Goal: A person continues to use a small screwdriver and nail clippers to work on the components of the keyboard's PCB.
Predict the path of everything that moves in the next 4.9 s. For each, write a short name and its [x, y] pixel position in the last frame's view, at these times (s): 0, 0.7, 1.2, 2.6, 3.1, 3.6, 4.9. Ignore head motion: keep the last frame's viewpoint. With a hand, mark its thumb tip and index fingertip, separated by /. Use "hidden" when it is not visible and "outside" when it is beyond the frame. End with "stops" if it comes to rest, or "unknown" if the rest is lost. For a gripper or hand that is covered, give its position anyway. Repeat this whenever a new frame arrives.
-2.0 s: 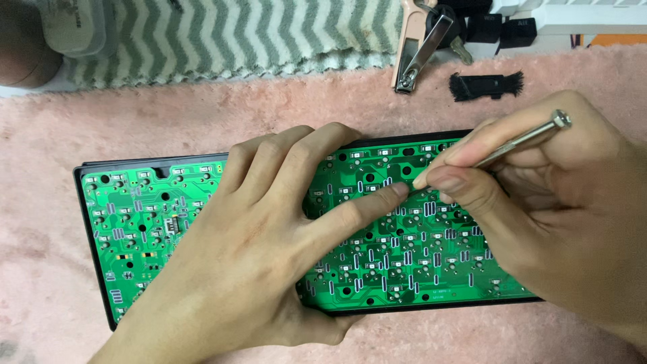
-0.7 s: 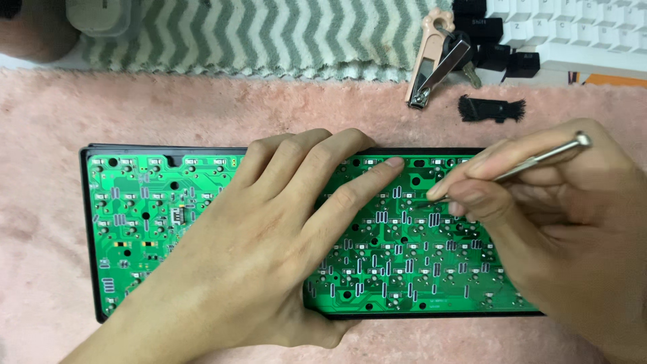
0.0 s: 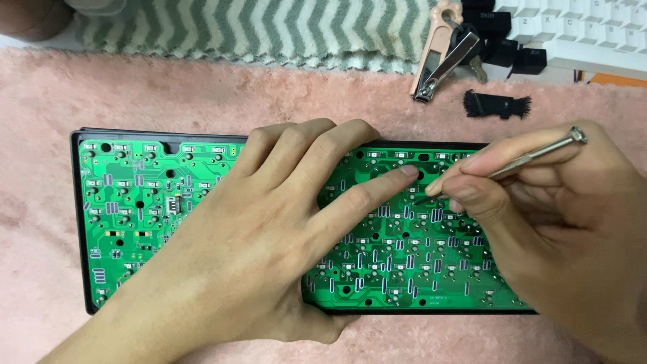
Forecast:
small silver screwdriver: [502, 171] [501, 166] [538, 187] [461, 251] [488, 257] [469, 254] outside
left hand: [344, 325]/[406, 167] [332, 331]/[403, 168] [354, 326]/[394, 153] [377, 305]/[400, 153] [351, 320]/[401, 152] [381, 318]/[402, 154] [339, 345]/[406, 169]
right hand: [454, 177]/[475, 168] [453, 171]/[477, 164] [500, 178]/[533, 172] [444, 218]/[425, 218] [453, 229]/[449, 212] [434, 221]/[427, 221] outside

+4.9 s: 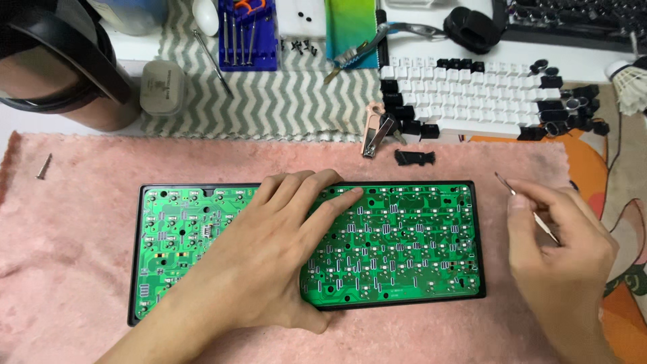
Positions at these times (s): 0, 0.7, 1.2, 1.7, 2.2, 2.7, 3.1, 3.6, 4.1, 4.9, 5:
small silver screwdriver: [534, 215] [495, 218] stops
pink nail clippers with keys: [378, 130] [372, 131] [380, 128] [397, 123] [472, 212] [427, 228] [415, 222] [406, 209] [398, 216] [426, 186] [432, 187]
green keyboard PCB in black frame: [311, 248] [311, 248] [311, 248] [311, 248] [311, 248] [313, 258] [309, 261] [311, 251] [308, 254] [315, 266] [316, 267]
left hand: [331, 328]/[358, 193] [330, 332]/[350, 197] [332, 331]/[350, 196] [332, 334]/[350, 197] [334, 330]/[347, 193] [343, 338]/[339, 199] [357, 340]/[326, 224] [360, 340]/[326, 234] [358, 336]/[326, 234] [346, 326]/[343, 201] [342, 328]/[350, 207]
right hand: [524, 197]/[513, 185] [374, 139]/[374, 125] [390, 146]/[391, 140] [417, 130]/[418, 125] [466, 244]/[456, 237] [399, 249]/[400, 209] [387, 241]/[378, 210] [381, 239]/[370, 206] [381, 232]/[371, 220] [398, 209]/[392, 175] [407, 207]/[401, 173]

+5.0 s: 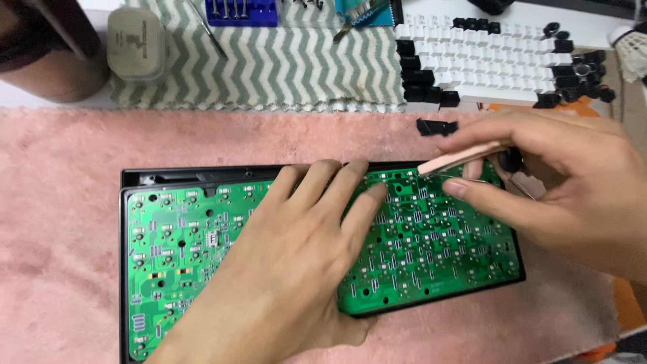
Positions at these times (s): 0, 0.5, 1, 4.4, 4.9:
pink nail clippers with keys: [464, 159] [451, 162] [432, 157] [405, 112] [405, 112]
green keyboard PCB in black frame: [336, 255] [353, 263] [350, 269] [358, 237] [358, 237]
left hand: [373, 321]/[380, 185] [403, 264]/[390, 221] [400, 261]/[396, 232] [408, 316]/[390, 164] [408, 316]/[390, 164]
right hand: [448, 182]/[439, 143] [453, 189]/[441, 154] [437, 169]/[417, 149] unknown

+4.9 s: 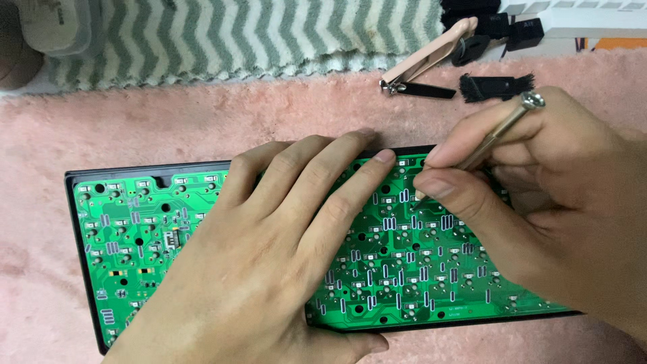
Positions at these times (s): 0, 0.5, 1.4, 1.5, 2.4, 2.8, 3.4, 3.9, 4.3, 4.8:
small silver screwdriver: hidden hidden [467, 186] [468, 190] [471, 159] [468, 165] [464, 159] [471, 163] [466, 162] [475, 162]
left hand: [398, 359]/[387, 155] [394, 357]/[389, 156] [393, 352]/[387, 160] [391, 354]/[387, 160] [387, 353]/[383, 162] [384, 351]/[381, 161] [379, 359]/[378, 169] stops

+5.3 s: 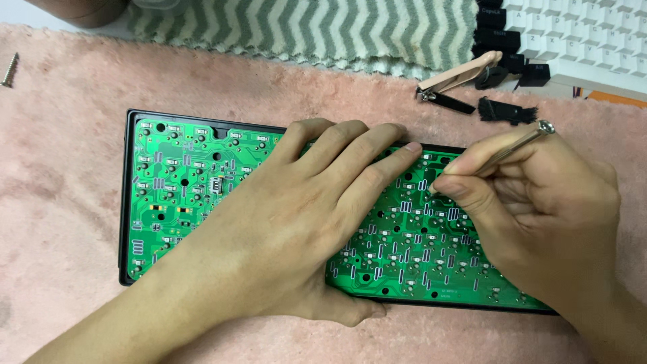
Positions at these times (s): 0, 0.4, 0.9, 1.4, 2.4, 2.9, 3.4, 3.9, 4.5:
small silver screwdriver: [489, 163] [494, 165] [493, 165] [471, 173] [501, 263] [476, 266] [468, 270] [458, 268] [466, 272]
left hand: [379, 323]/[413, 148] [380, 324]/[413, 147] [380, 322]/[412, 148] [381, 325]/[418, 153] [381, 320]/[421, 145] [392, 313]/[423, 143] [389, 312]/[423, 142] [398, 307]/[422, 142] [395, 310]/[422, 138]
right hand: [442, 176]/[461, 170] [446, 176]/[462, 169] [443, 175]/[460, 169] [429, 178]/[440, 187] [472, 228]/[463, 213] [458, 225]/[451, 214] [455, 225]/[443, 219] [438, 224]/[438, 216] [451, 225]/[442, 218]

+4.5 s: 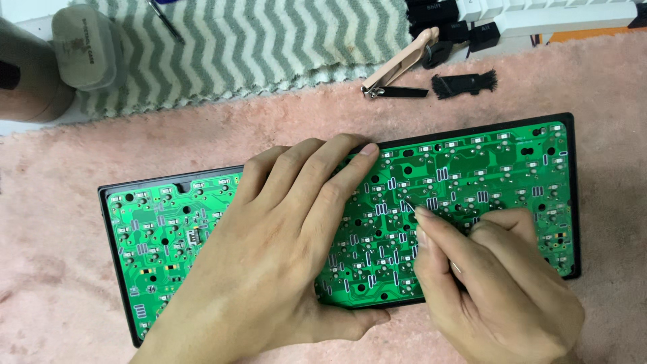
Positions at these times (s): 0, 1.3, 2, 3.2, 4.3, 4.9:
small silver screwdriver: [454, 266] [450, 265] [437, 263] [438, 258] [433, 255] [431, 254]
right hand: [429, 221]/[418, 216] [423, 221]/[414, 214] [410, 225]/[413, 213] [419, 225]/[416, 214] [413, 229]/[409, 216] [414, 229]/[409, 216]

